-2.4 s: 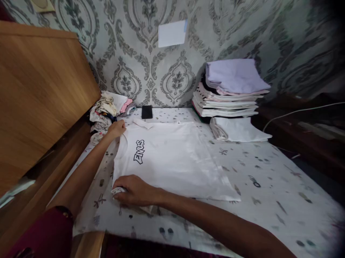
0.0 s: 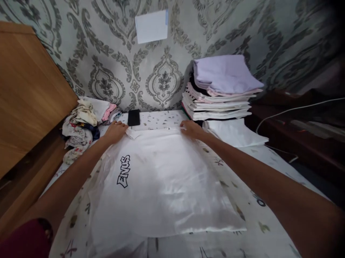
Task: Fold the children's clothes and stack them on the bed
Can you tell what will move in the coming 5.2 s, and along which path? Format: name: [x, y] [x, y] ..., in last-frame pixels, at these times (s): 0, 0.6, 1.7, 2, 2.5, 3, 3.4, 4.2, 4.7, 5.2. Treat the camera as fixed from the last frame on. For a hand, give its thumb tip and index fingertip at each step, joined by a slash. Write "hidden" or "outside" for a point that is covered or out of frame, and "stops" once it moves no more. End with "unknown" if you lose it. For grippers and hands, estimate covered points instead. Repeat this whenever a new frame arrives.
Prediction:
white T-shirt with black graphics: [159, 176] [160, 191] [157, 192] [154, 192] [151, 190] [158, 190] [157, 192] [157, 189] [156, 188] [157, 186]
left hand: [124, 129]/[126, 130] [117, 170]/[118, 173] [115, 160]/[114, 163] [105, 146]/[102, 154] [104, 147]/[104, 147] [117, 178]/[123, 179] [119, 176]/[118, 180] [138, 157]/[140, 150] [126, 158]/[127, 147] [114, 155]/[113, 144]
right hand: [182, 129]/[180, 127] [197, 151]/[191, 151] [195, 156]/[190, 151] [160, 160]/[157, 157] [145, 161]/[139, 156] [178, 157]/[174, 156] [189, 156]/[179, 150] [199, 138]/[191, 137] [173, 155]/[171, 143] [177, 157]/[176, 145]

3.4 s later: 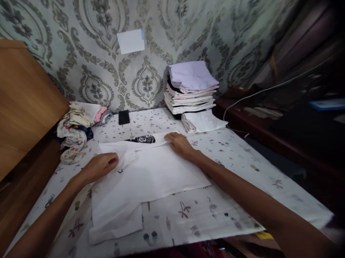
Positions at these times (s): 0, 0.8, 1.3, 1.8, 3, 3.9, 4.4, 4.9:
white T-shirt with black graphics: [148, 172] [149, 172] [148, 171] [149, 169] [146, 156] [144, 156] stops
left hand: [116, 162]/[115, 166] [131, 147]/[132, 143] [121, 150]/[121, 142] [110, 148]/[109, 140] [105, 155]/[103, 159] [94, 170]/[92, 167] [93, 181]/[90, 186] [92, 185]/[85, 191]
right hand: [172, 142]/[164, 139] [180, 128]/[174, 128] [160, 143]/[158, 135] [163, 144]/[162, 136] [183, 146]/[185, 148] [185, 152]/[185, 145] stops

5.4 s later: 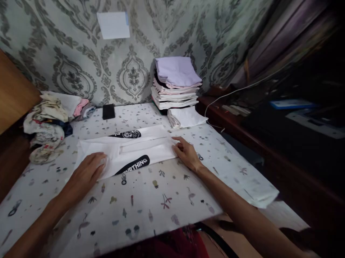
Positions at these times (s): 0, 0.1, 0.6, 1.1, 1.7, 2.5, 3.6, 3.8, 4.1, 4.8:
white T-shirt with black graphics: [130, 150] [130, 150] [130, 150] [127, 151] [128, 150] [128, 151] [130, 152] [129, 151] [130, 150] [117, 153]
left hand: [103, 166]/[106, 159] [106, 166]/[109, 157] [106, 169]/[109, 157] [106, 169]/[108, 158] [108, 170]/[110, 158] [69, 186]/[75, 189] [143, 132]/[144, 131] [155, 127]/[157, 125] [157, 128]/[159, 127] [119, 133]/[124, 132]
right hand: [173, 145]/[170, 139] [173, 146]/[171, 139] [180, 144]/[177, 138] [177, 153]/[172, 147] [97, 159]/[96, 151] [101, 158]/[97, 151] [176, 150]/[178, 148] [177, 152]/[179, 153] [177, 153]/[179, 156] [131, 166]/[127, 169]

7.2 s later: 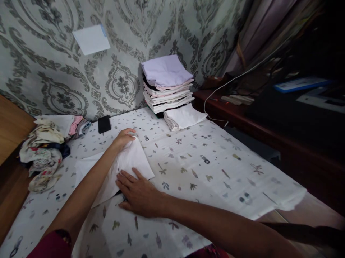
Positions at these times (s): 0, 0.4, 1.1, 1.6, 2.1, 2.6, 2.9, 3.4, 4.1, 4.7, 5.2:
white T-shirt with black graphics: [119, 168] [119, 168] [115, 170] [114, 168] [91, 179] [78, 179] [83, 178] [84, 179] [92, 177] [87, 180] [84, 184]
left hand: [135, 138]/[136, 133] [135, 139]/[133, 128] [129, 161]/[130, 150] [129, 169]/[125, 155] [81, 155]/[99, 160] [74, 176]/[76, 165] [71, 182]/[75, 170] [98, 170]/[104, 164] [105, 147]/[105, 150] [95, 188]/[96, 172] [102, 221]/[105, 201]
right hand: [117, 206]/[116, 182] [117, 205]/[116, 182] [143, 173]/[138, 172] [138, 163]/[141, 153] [93, 170]/[91, 160] [77, 189]/[71, 188] [79, 206]/[77, 199] [83, 211]/[76, 205] [88, 212]/[79, 206] [101, 171]/[100, 172] [85, 181]/[82, 180]

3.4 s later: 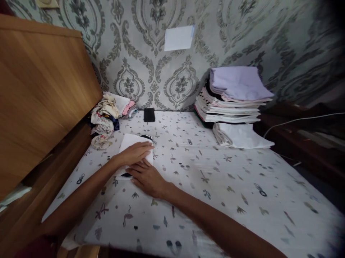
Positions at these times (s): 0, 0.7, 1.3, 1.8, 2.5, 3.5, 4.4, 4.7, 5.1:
white T-shirt with black graphics: [136, 154] [142, 154] [137, 159] [137, 163] [140, 161] [135, 163] [207, 178] [276, 140] [265, 131]
left hand: [149, 152]/[153, 149] [150, 134]/[150, 137] [141, 165]/[143, 153] [151, 195]/[151, 180] [169, 216]/[168, 212] [138, 143]/[138, 139] [167, 155]/[165, 145] [241, 140]/[231, 126] [236, 134]/[229, 127]
right hand: [131, 180]/[125, 172] [133, 182]/[126, 173] [152, 154]/[148, 154] [138, 156]/[132, 155] [135, 161]/[130, 156] [150, 166]/[154, 170] [208, 177]/[200, 162] [280, 143]/[278, 135] [277, 138]/[271, 131]

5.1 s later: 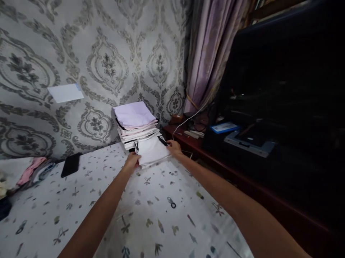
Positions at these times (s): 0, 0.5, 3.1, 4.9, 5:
white T-shirt with black graphics: [153, 149] [152, 151] [146, 153] stops
white tank top with French lettering: [13, 169] [13, 169] [89, 239] [81, 226] [82, 235]
left hand: [143, 156]/[139, 151] [129, 172]/[125, 167] outside/[34, 256] outside outside
right hand: [168, 148]/[164, 143] [142, 155]/[142, 147] [60, 250]/[64, 246] [106, 171]/[113, 170] [114, 176]/[118, 173]

